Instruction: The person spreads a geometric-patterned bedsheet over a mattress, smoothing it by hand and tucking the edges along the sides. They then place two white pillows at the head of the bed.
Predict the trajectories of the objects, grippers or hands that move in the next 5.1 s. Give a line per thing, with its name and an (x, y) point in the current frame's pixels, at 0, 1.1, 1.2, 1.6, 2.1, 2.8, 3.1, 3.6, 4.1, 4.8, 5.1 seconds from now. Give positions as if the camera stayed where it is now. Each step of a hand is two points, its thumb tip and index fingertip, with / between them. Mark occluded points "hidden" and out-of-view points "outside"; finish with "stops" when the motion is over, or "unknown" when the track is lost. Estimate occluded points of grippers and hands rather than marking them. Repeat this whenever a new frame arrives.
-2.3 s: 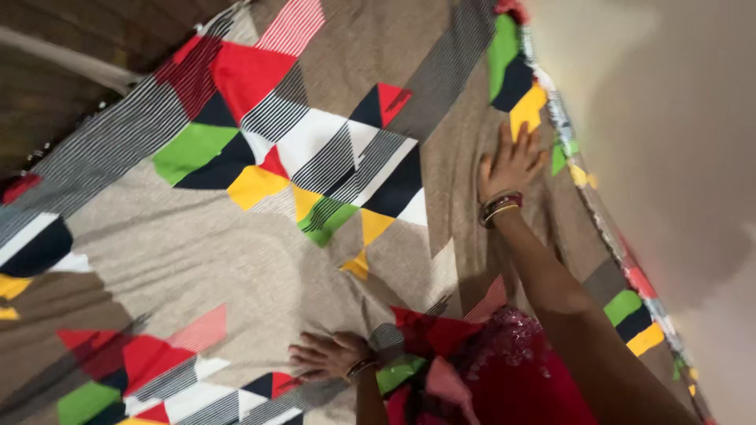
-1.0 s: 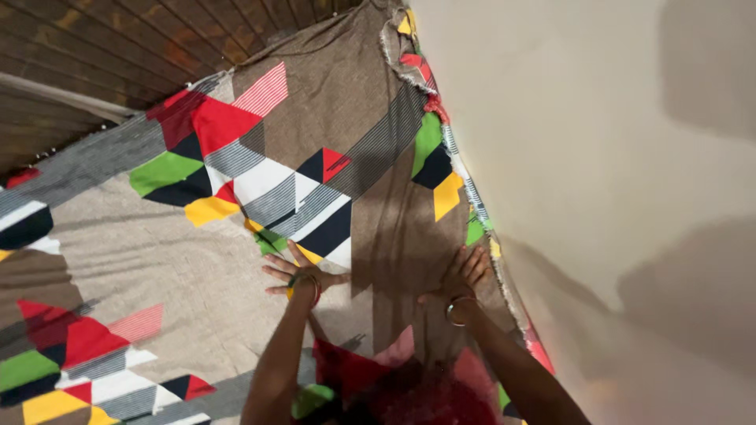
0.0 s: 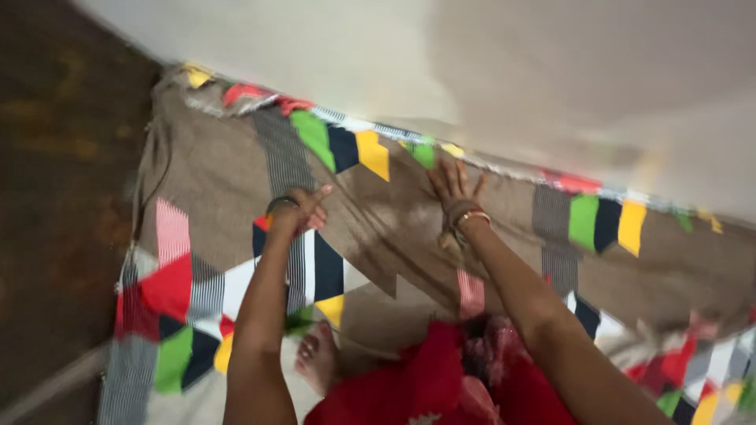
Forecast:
geometric-patterned bedsheet: (366, 260) (424, 261) (420, 261) (413, 259) (399, 253) (405, 251) (403, 256) (389, 252) (372, 258) (364, 252) (358, 254)
left hand: (329, 187)/(321, 219) (349, 145)/(332, 112) (346, 134)/(325, 110) (331, 124)/(303, 104) (313, 118)/(311, 109) (324, 124)/(316, 103) (362, 155)/(356, 119) (368, 146)/(357, 115) (269, 126)/(245, 101) (239, 105)/(208, 81) (239, 101)/(229, 103)
right hand: (442, 246)/(430, 169) (534, 192)/(537, 192) (534, 187)/(538, 185) (501, 176)/(509, 173) (457, 171)/(484, 159) (450, 169)/(476, 151) (396, 162)/(417, 131) (391, 139)/(406, 135) (319, 181)/(323, 142) (274, 145)/(304, 107) (270, 160)/(269, 122)

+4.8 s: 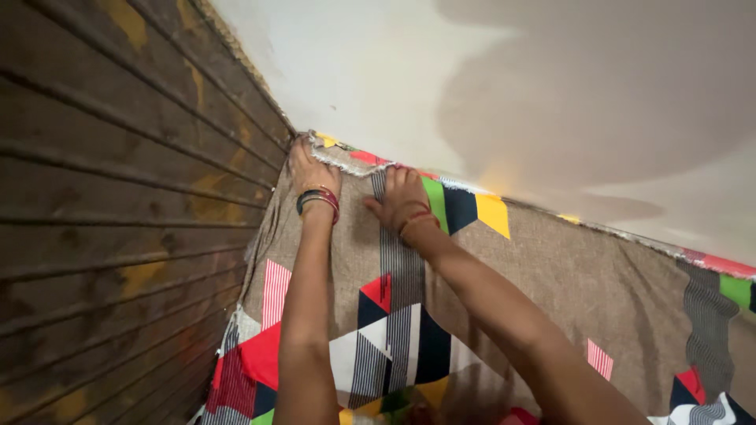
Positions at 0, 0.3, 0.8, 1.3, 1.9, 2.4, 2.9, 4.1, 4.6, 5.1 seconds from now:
geometric-patterned bedsheet: (449, 319) (441, 320) (427, 319) (426, 321) (469, 331) (532, 327) (542, 335) (629, 379) (644, 375) (718, 409)
left hand: (333, 164)/(307, 142) (330, 160)/(319, 161) (333, 171)/(326, 171) (333, 169)/(329, 157) (322, 157)/(313, 151) (396, 189)/(389, 173) (422, 215)/(422, 206) (618, 292)/(622, 254) (610, 262)/(591, 240) (568, 266)/(578, 232)
right hand: (364, 203)/(394, 167) (360, 218)/(363, 181) (340, 181)/(348, 173) (339, 174)/(349, 166) (435, 206)/(447, 191) (421, 218)/(434, 190) (551, 252)/(574, 229) (640, 293)/(665, 262) (627, 272)/(628, 258) (609, 280)/(621, 247)

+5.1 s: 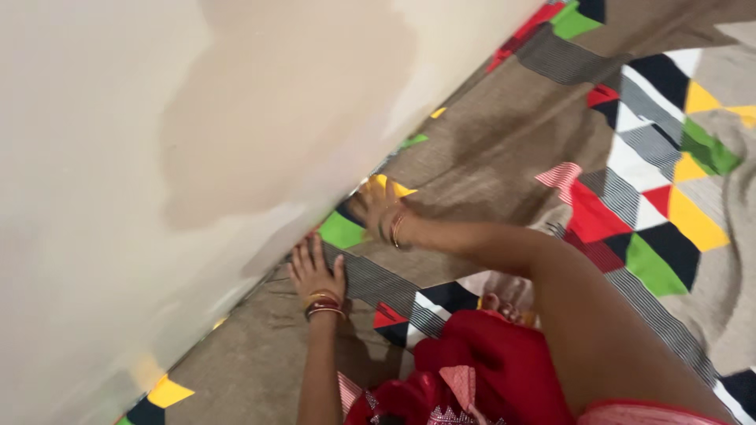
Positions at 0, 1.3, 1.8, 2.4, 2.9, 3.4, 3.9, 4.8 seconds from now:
geometric-patterned bedsheet: (520, 213) (512, 213) (549, 186) (595, 168) (623, 122) (616, 166) (603, 216) (670, 122)
left hand: (340, 259)/(316, 236) (424, 180)/(396, 160) (466, 197)/(444, 164) (486, 142)/(455, 110) (452, 184)/(438, 136) (361, 265)/(341, 207) (379, 236)/(366, 192) (471, 199)/(440, 151)
right hand: (359, 242)/(350, 205) (441, 140)/(446, 122) (490, 113)/(492, 87) (470, 119)/(471, 97) (462, 104)/(463, 97) (471, 123)/(486, 97) (478, 209)/(476, 177) (549, 102)/(553, 79)

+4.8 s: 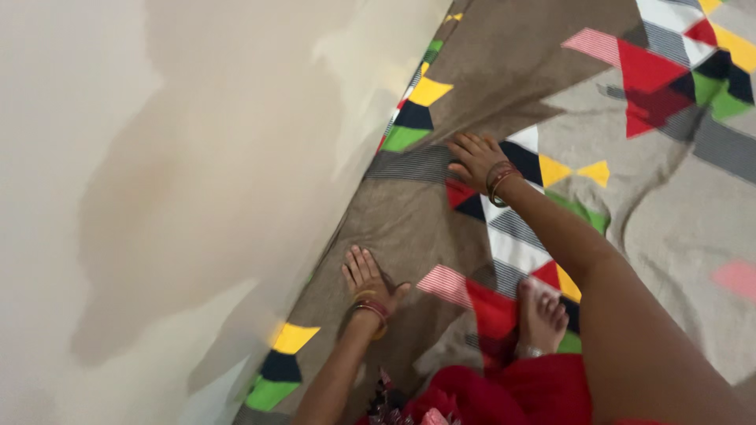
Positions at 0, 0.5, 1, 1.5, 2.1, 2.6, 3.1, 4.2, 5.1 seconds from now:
geometric-patterned bedsheet: (543, 189) (537, 122) (542, 103) (550, 136) (606, 126) (606, 126) (631, 45) outside (564, 15)
left hand: (407, 285)/(364, 247) (426, 175)/(388, 159) (422, 194)/(384, 177) (403, 196)/(367, 175) (378, 213)/(350, 193) (468, 142)/(449, 116) (474, 78)/(455, 45) (473, 126)/(474, 94) (471, 78)/(446, 68)
right hand: (449, 169)/(446, 146) (409, 151)/(406, 123) (400, 149)/(399, 148) (393, 154)/(391, 132) (597, 186)/(627, 158) (602, 196)/(631, 171) (562, 155)/(581, 123) (492, 58)/(476, 28) (473, 53)/(457, 43)

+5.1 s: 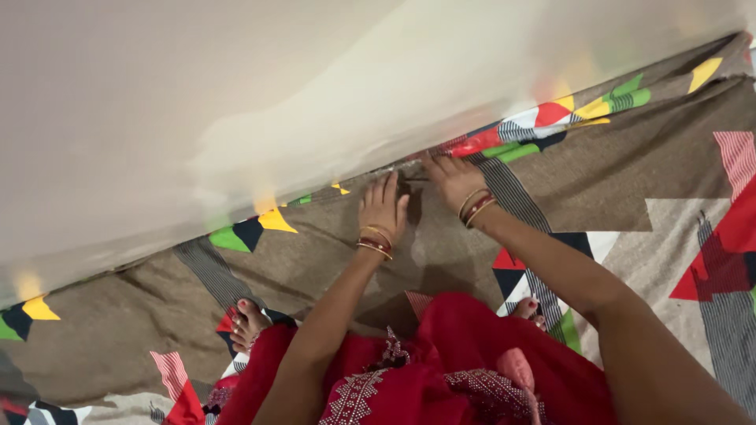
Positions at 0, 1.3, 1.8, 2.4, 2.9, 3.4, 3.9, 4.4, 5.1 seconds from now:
geometric-patterned bedsheet: (449, 254) (444, 242) (407, 251) (414, 237) (365, 264) (400, 258) (485, 255) (510, 247) (495, 251)
left hand: (406, 197)/(393, 171) (402, 194)/(391, 169) (379, 205)/(372, 179) (379, 214)/(363, 176) (328, 212)/(313, 187) (329, 214)/(320, 190) (448, 193)/(444, 159) (457, 187)/(449, 145) (430, 188)/(413, 150)
right hand: (429, 177)/(425, 156) (402, 181)/(414, 163) (411, 206)/(402, 171) (373, 202)/(378, 169) (376, 210)/(367, 175) (339, 220)/(346, 201) (465, 185)/(467, 143) (466, 188)/(464, 146) (448, 168)/(443, 137)

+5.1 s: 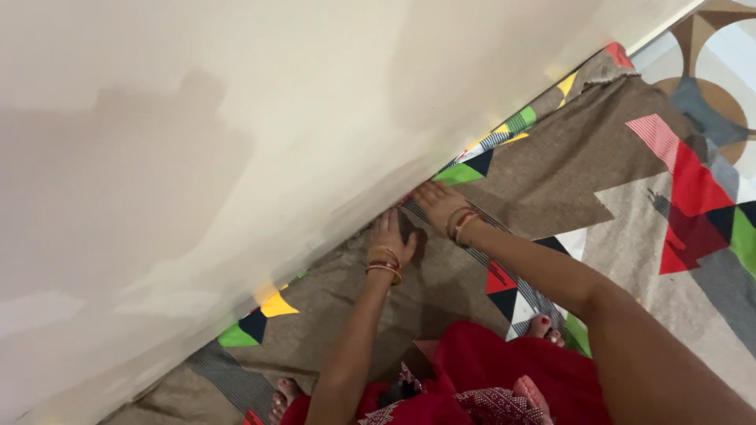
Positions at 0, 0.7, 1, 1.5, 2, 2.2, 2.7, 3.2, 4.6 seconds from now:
geometric-patterned bedsheet: (484, 277) (531, 277) (537, 266) (538, 260) (533, 270) (574, 237) (566, 252) (573, 248) (577, 248)
left hand: (415, 236)/(391, 207) (436, 241)/(424, 217) (477, 204)/(461, 173) (477, 211)/(454, 175) (459, 220)/(443, 178) (460, 212)/(443, 169) (534, 164)/(523, 125) (533, 174)/(513, 136) (551, 154)/(548, 109)
right hand: (427, 214)/(414, 189) (446, 210)/(431, 187) (485, 167)/(489, 142) (474, 188)/(482, 154) (454, 188)/(459, 162) (452, 183)/(462, 151) (539, 128)/(544, 104) (520, 142)/(523, 124) (563, 100)/(556, 104)

